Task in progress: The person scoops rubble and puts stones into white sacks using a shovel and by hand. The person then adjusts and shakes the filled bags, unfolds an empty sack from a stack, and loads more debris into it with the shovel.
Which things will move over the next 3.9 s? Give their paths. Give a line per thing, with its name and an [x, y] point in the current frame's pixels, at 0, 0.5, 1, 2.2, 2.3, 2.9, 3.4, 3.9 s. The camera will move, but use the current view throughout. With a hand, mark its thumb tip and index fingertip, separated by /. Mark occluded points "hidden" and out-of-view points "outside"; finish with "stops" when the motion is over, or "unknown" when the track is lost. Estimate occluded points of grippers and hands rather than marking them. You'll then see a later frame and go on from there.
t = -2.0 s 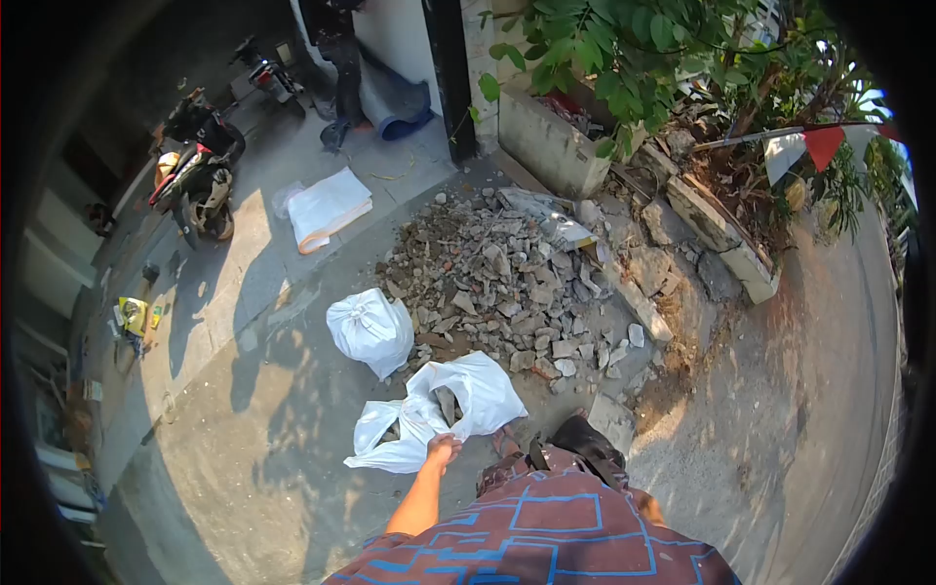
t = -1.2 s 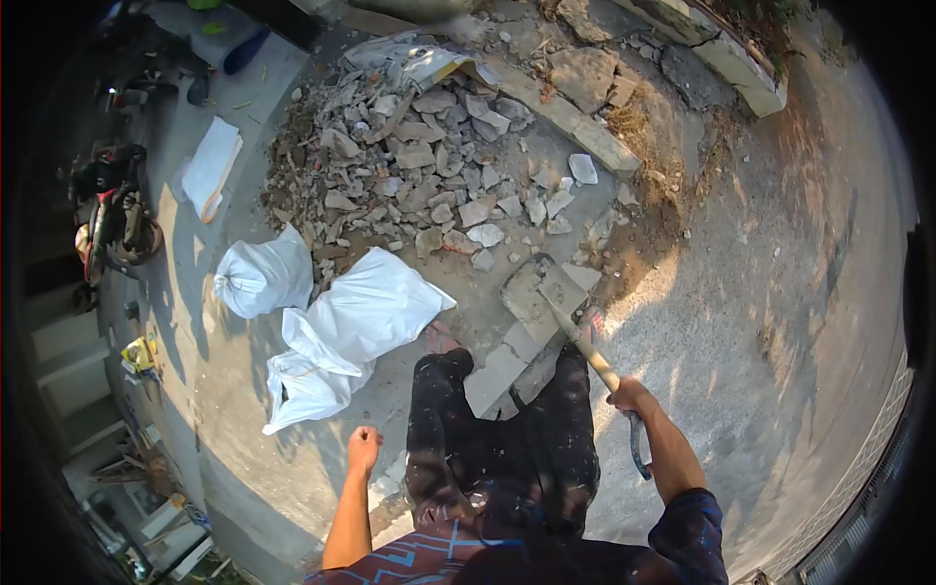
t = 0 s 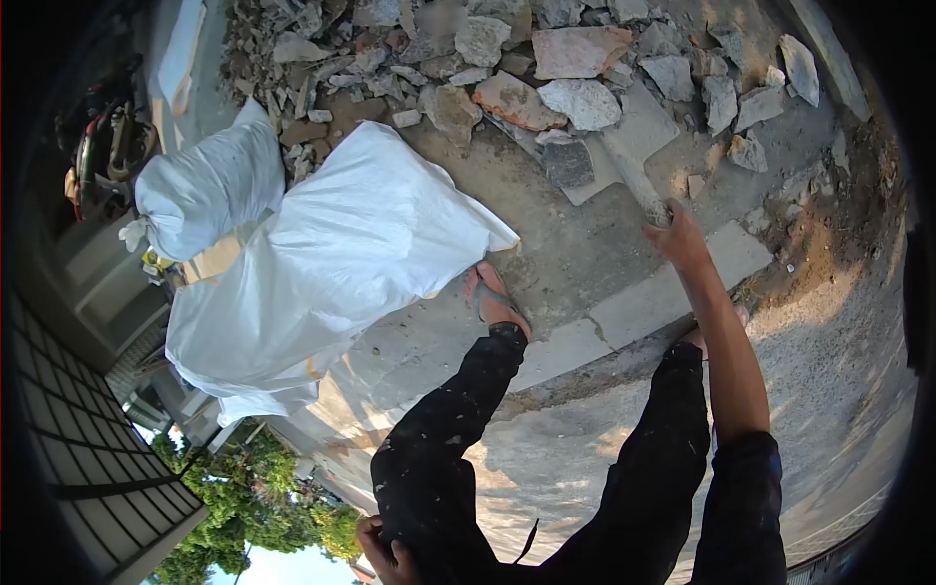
metal shovel with wooden handle: [635, 175] [645, 213] [678, 413] [289, 523] [288, 533] [269, 504] [254, 473] [254, 457]
open white woven sack: [351, 249] [351, 249] [351, 249] [329, 255] [315, 263] [298, 255] [279, 264] [269, 259]
left hand: [399, 536]/[380, 518] [417, 549]/[403, 532] [400, 529]/[399, 525] [234, 326]/[253, 321] [222, 336]/[233, 325] [197, 317]/[192, 294] [159, 324]/[169, 303] [155, 341]/[174, 326]
right hand: [650, 227]/[663, 210] [647, 256]/[657, 240] [685, 479]/[696, 463] outside outside [267, 572]/[284, 568] [251, 533]/[267, 531] [247, 514]/[267, 515]

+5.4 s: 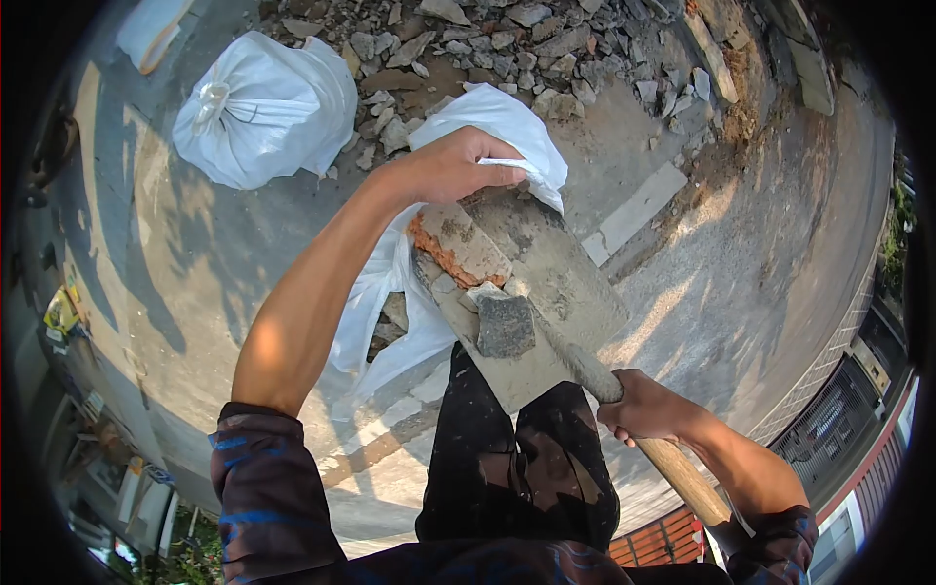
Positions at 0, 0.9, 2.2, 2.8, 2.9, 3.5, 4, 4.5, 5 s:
metal shovel with wooden handle: [556, 344] [578, 384] [637, 90] stops
open white woven sack: [483, 168] [476, 171] [472, 181] [484, 171] [494, 174] [570, 138] [543, 144] [514, 150] [483, 174]
left hand: [527, 172]/[527, 169] [458, 107]/[465, 111] [455, 211]/[455, 200] [443, 236]/[447, 240] [452, 237]/[455, 251] [503, 261]/[516, 244] [447, 217]/[456, 215] [410, 234]/[420, 233] [407, 233]/[423, 243]
right hand: [598, 413]/[607, 407] [628, 462]/[619, 444] [638, 118]/[647, 109] [549, 170]/[538, 168] [569, 166]/[559, 168] [643, 71]/[626, 63] [596, 84]/[599, 86] [569, 78]/[566, 79] [534, 113]/[540, 102]

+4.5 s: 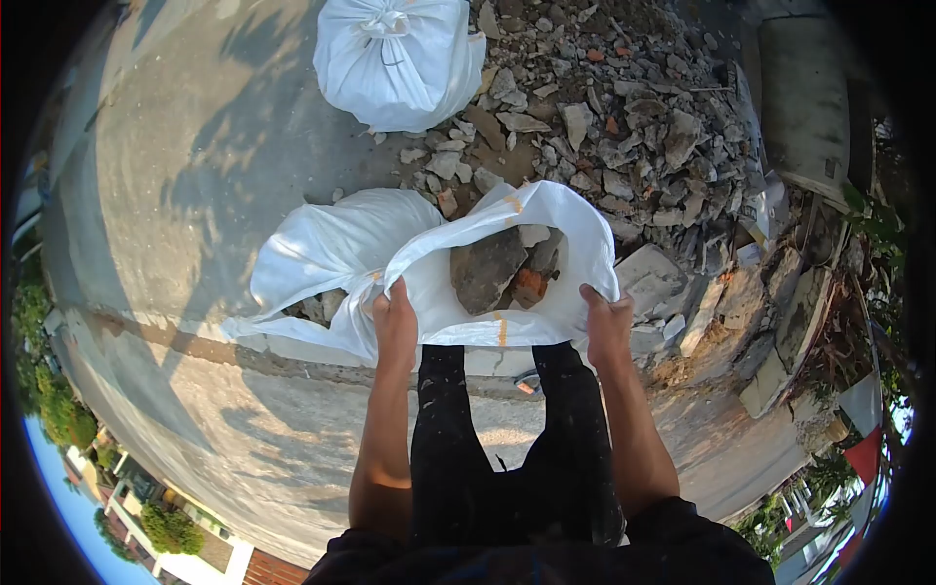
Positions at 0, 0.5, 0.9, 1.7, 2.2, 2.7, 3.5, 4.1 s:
metal shovel with wooden handle: [641, 290] [641, 290] [641, 290] [641, 290] [641, 290] [611, 289] [609, 407] [630, 371]
open white woven sack: [505, 266] [469, 258] [490, 293] [447, 273] [439, 270] [443, 257] stops
left hand: [395, 274]/[399, 273] [390, 262]/[390, 272] [369, 317]/[383, 305] [357, 303]/[348, 294] [367, 326]/[343, 300] [341, 383]/[324, 376] [558, 431]/[560, 427] [632, 386]/[627, 391]
right hand: [585, 285]/[583, 281] [543, 284]/[553, 281] [567, 318]/[566, 306] [525, 315]/[531, 313] [577, 388]/[591, 382] [570, 343]/[584, 344] [576, 458]/[581, 454] [613, 426]/[618, 421]

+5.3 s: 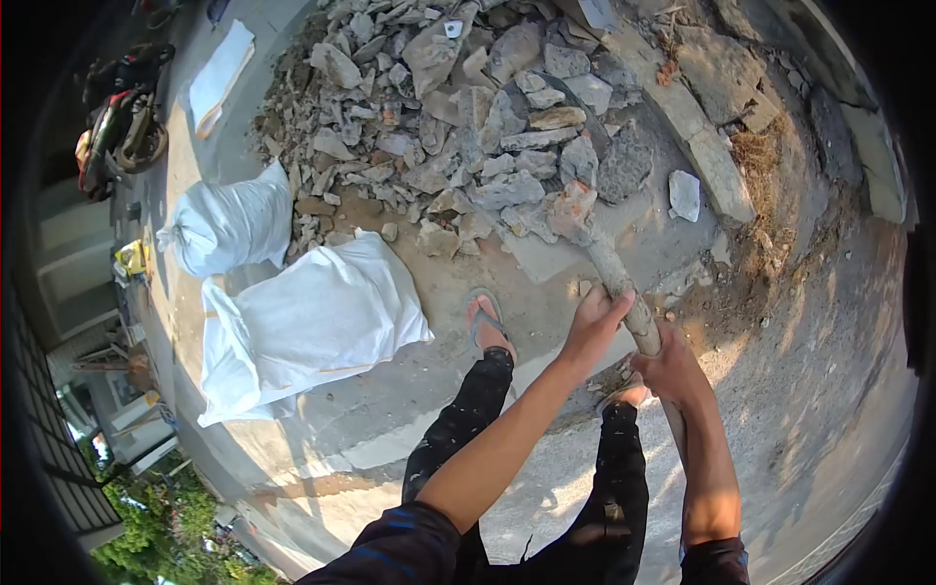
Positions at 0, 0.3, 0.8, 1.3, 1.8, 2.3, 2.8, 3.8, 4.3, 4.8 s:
metal shovel with wooden handle: [597, 246] [465, 352] [199, 464] [184, 431] [197, 422] [165, 428] [140, 422] [615, 282] [503, 221] [494, 228]
open white woven sack: [314, 322] [314, 322] [299, 336] [321, 305] [325, 294] [323, 302] [327, 286] [308, 322] [319, 326] [319, 322]
left hand: [623, 293]/[621, 292] [269, 430]/[267, 424] [209, 346]/[202, 337] [190, 328]/[206, 325] [180, 322]/[197, 317] [179, 320]/[197, 314] [176, 306]/[197, 306] [190, 319]/[201, 320] [198, 354]/[205, 361] [203, 351]/[213, 353]
right hand: [640, 356]/[643, 332] [613, 499]/[622, 474] outside [298, 567]/[314, 538] [257, 548]/[278, 533] [191, 542]/[206, 539] [151, 531]/[162, 534] [674, 374]/[680, 363] [552, 269]/[559, 256] [532, 269]/[537, 256]

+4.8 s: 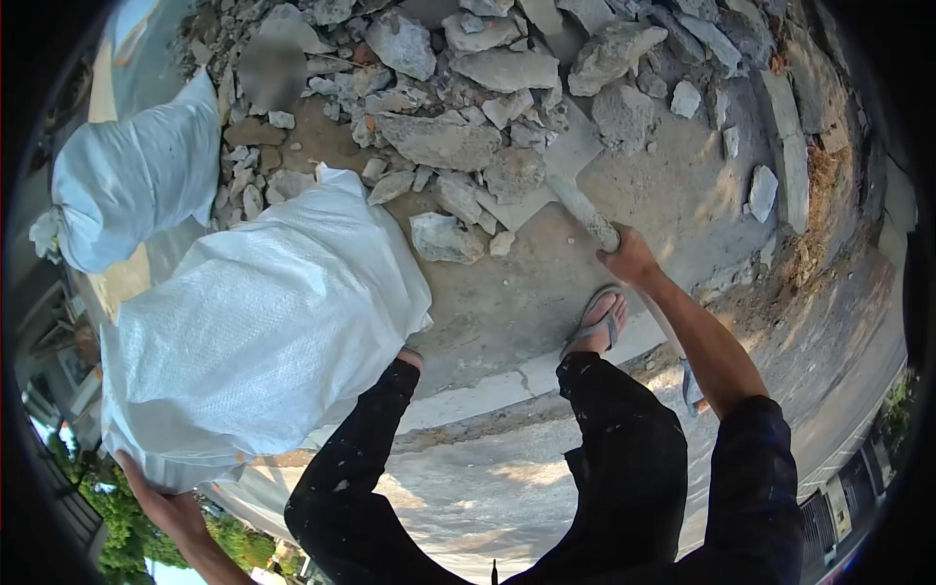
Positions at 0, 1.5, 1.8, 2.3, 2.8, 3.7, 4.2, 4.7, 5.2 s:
metal shovel with wooden handle: [565, 190] outside outside outside outside hidden hidden hidden hidden

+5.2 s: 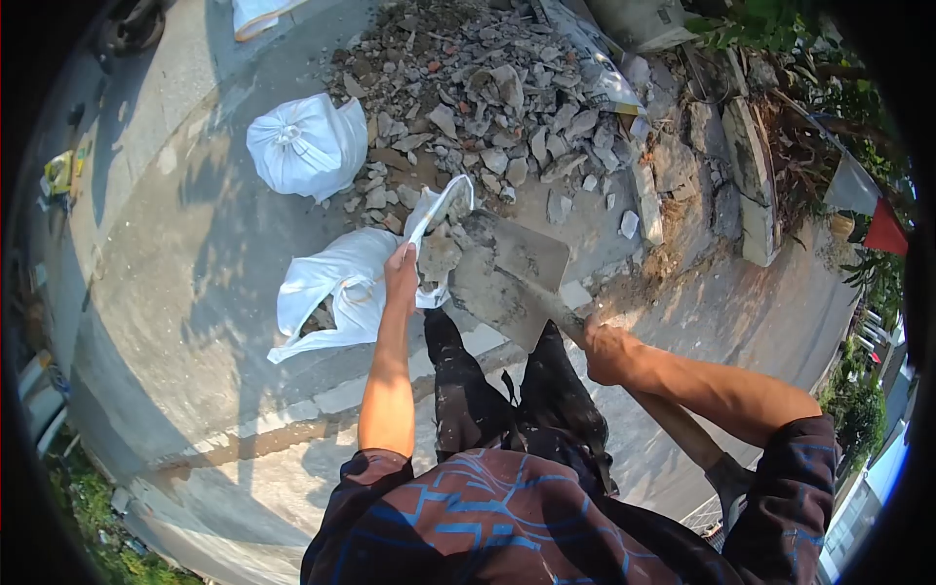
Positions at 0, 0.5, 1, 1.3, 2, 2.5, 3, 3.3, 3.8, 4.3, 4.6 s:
metal shovel with wooden handle: [550, 307] [599, 282] [579, 213] [572, 211] [581, 214] stops
open white woven sack: [436, 241] [444, 244] [422, 243] [417, 242] [443, 241] [436, 255] [433, 259] [437, 262] [430, 261] [422, 254] [422, 254]
left hand: [413, 235]/[419, 229] [408, 231]/[411, 229] [400, 233]/[401, 228] [400, 238]/[399, 232] [405, 261]/[387, 249] [426, 275]/[410, 291] [410, 293]/[405, 298] [400, 307]/[398, 313] [392, 312]/[396, 311] [451, 340]/[448, 342] [540, 336]/[532, 331]
right hand: [597, 353]/[598, 329] [629, 349]/[637, 327] [594, 249]/[598, 236] [582, 241]/[586, 232] [494, 267]/[505, 274] [495, 302]/[508, 296] [456, 259]/[456, 246] [466, 237]/[471, 235] [446, 181]/[455, 181] [590, 304]/[598, 290] [594, 248]/[601, 236]

